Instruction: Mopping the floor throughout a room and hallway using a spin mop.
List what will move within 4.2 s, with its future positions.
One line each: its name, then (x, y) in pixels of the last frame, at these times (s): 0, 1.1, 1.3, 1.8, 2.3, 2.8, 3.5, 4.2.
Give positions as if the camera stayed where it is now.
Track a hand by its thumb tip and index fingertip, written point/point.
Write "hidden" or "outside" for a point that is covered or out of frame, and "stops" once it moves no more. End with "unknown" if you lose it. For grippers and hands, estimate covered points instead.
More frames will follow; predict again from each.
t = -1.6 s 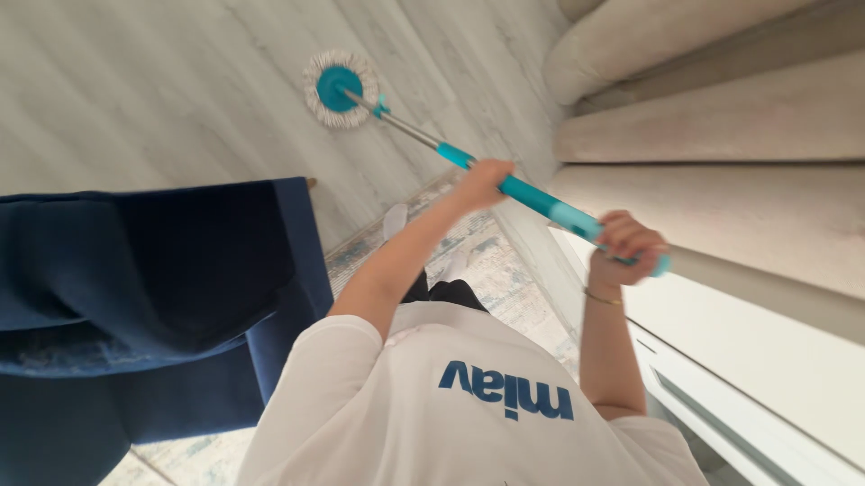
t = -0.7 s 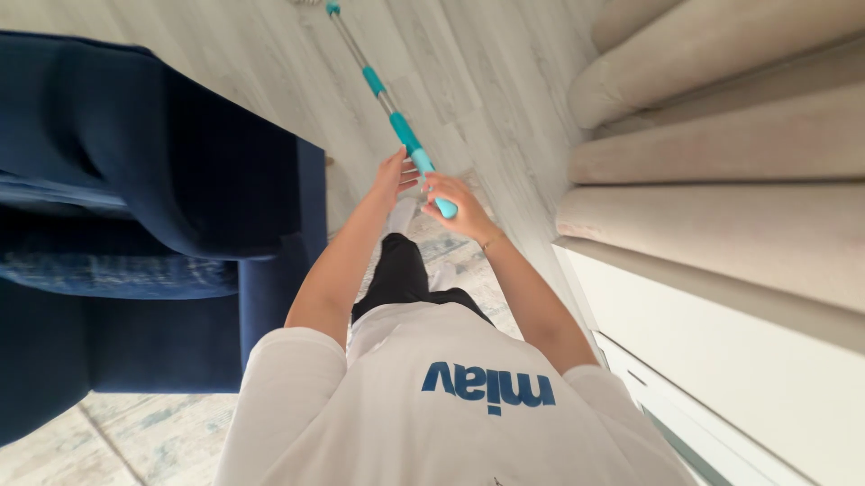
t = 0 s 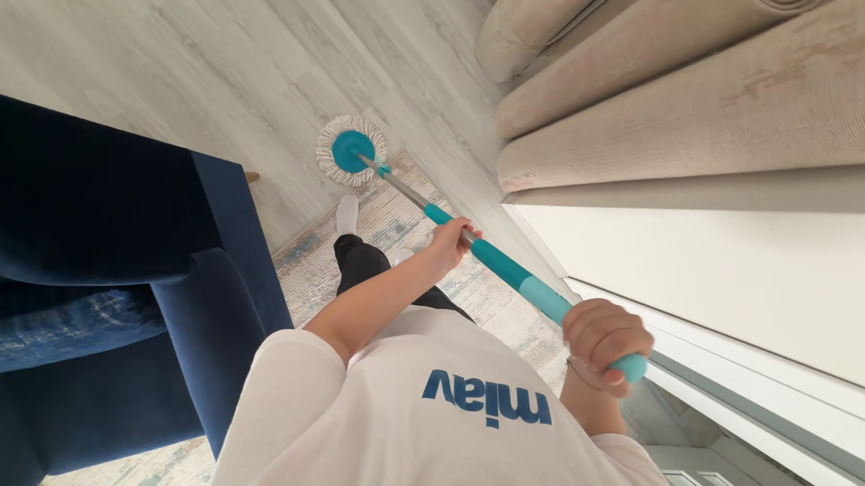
teal spin mop: (437, 213) outside outside (435, 147) (484, 126) outside outside (563, 284)
left hand: (469, 220)/(467, 225) (323, 106)/(345, 115) (341, 113)/(365, 124) (456, 173)/(458, 179) (500, 178)/(496, 181) (436, 6)/(438, 20) (463, 105)/(481, 60) (572, 334)/(572, 323)
right hand: (616, 378)/(602, 367) (301, 70)/(314, 60) (354, 134)/(356, 125) (511, 285)/(528, 284) (619, 239)/(617, 247) (477, 6)/(495, 10) (499, 112)/(511, 112) outside

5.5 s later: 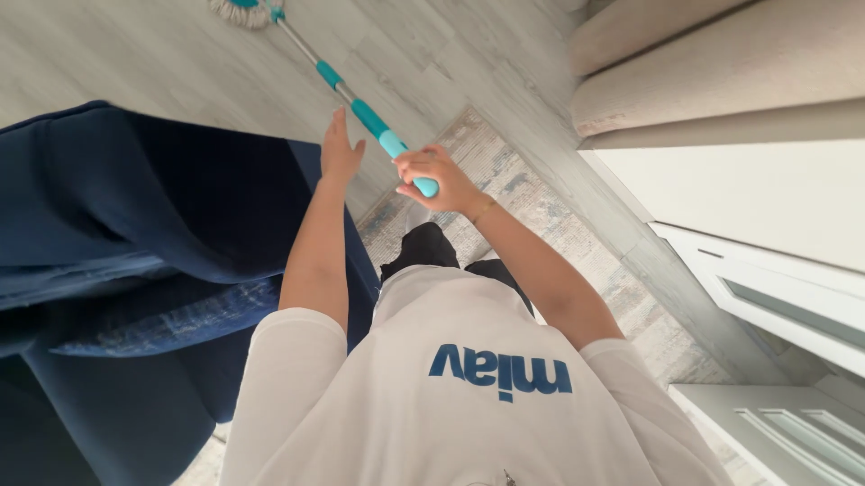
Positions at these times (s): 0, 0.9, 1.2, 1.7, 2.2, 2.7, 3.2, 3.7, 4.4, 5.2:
teal spin mop: (328, 74) (602, 211) (615, 135) outside outside (668, 244) (665, 259) (540, 39) outside (618, 178)
left hand: (364, 141)/(341, 105) (592, 239)/(571, 234) (593, 177)/(574, 174) (537, 28)/outside (548, 98)/(576, 50) (646, 290)/(643, 284) (670, 313)/(665, 304) (548, 98)/(551, 88) (455, 70)/(443, 14) (653, 220)/(655, 203)
right hand: (401, 194)/(413, 188) (695, 400)/(713, 404) (692, 308)/(713, 311) (600, 73)/(623, 73) (620, 153)/(632, 147) (814, 439)/(803, 438) (862, 459)/(835, 455) (722, 122)/(703, 141) (515, 40)/(522, 36) outside/(859, 295)

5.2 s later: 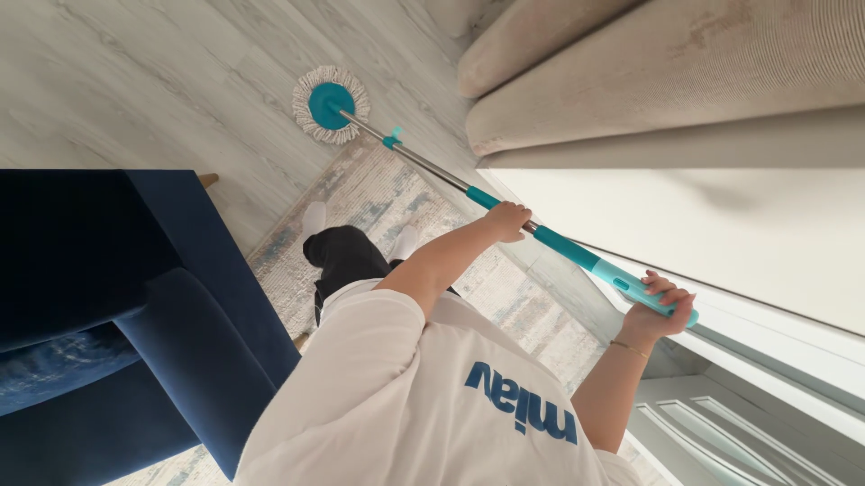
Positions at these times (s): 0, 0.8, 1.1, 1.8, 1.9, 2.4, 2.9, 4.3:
teal spin mop: (481, 198) (125, 75) (167, 107) (467, 338) (491, 369) (597, 465) outside outside
left hand: (522, 236)/(524, 220) (205, 118)/(201, 101) (235, 139)/(240, 125) (431, 315)/(428, 300) (450, 341)/(448, 327) (526, 416)/(533, 408) (626, 479)/(630, 471) outside/(864, 404)
right hand: (695, 297)/(667, 302) (230, 142)/(238, 147) (271, 196)/(276, 193) outside outside outside outside outside

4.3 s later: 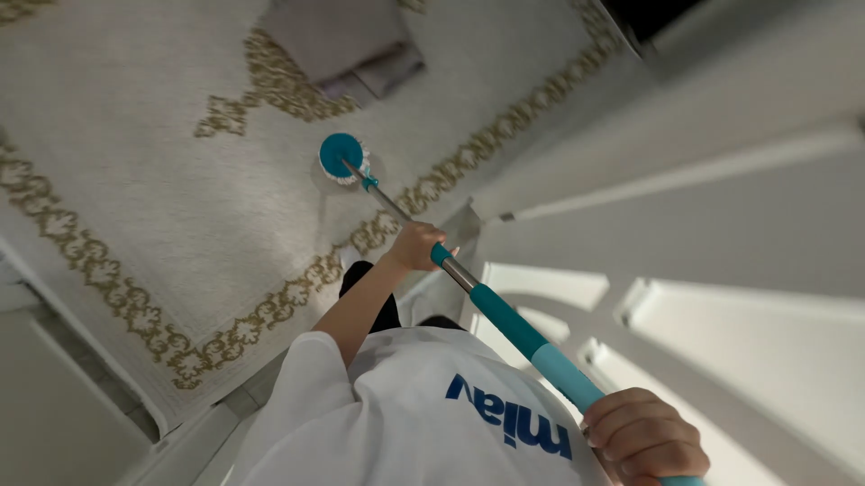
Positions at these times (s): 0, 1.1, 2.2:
teal spin mop: (441, 255) outside outside
left hand: (452, 252)/(431, 251) outside outside
right hand: (646, 476)/(630, 462) outside outside

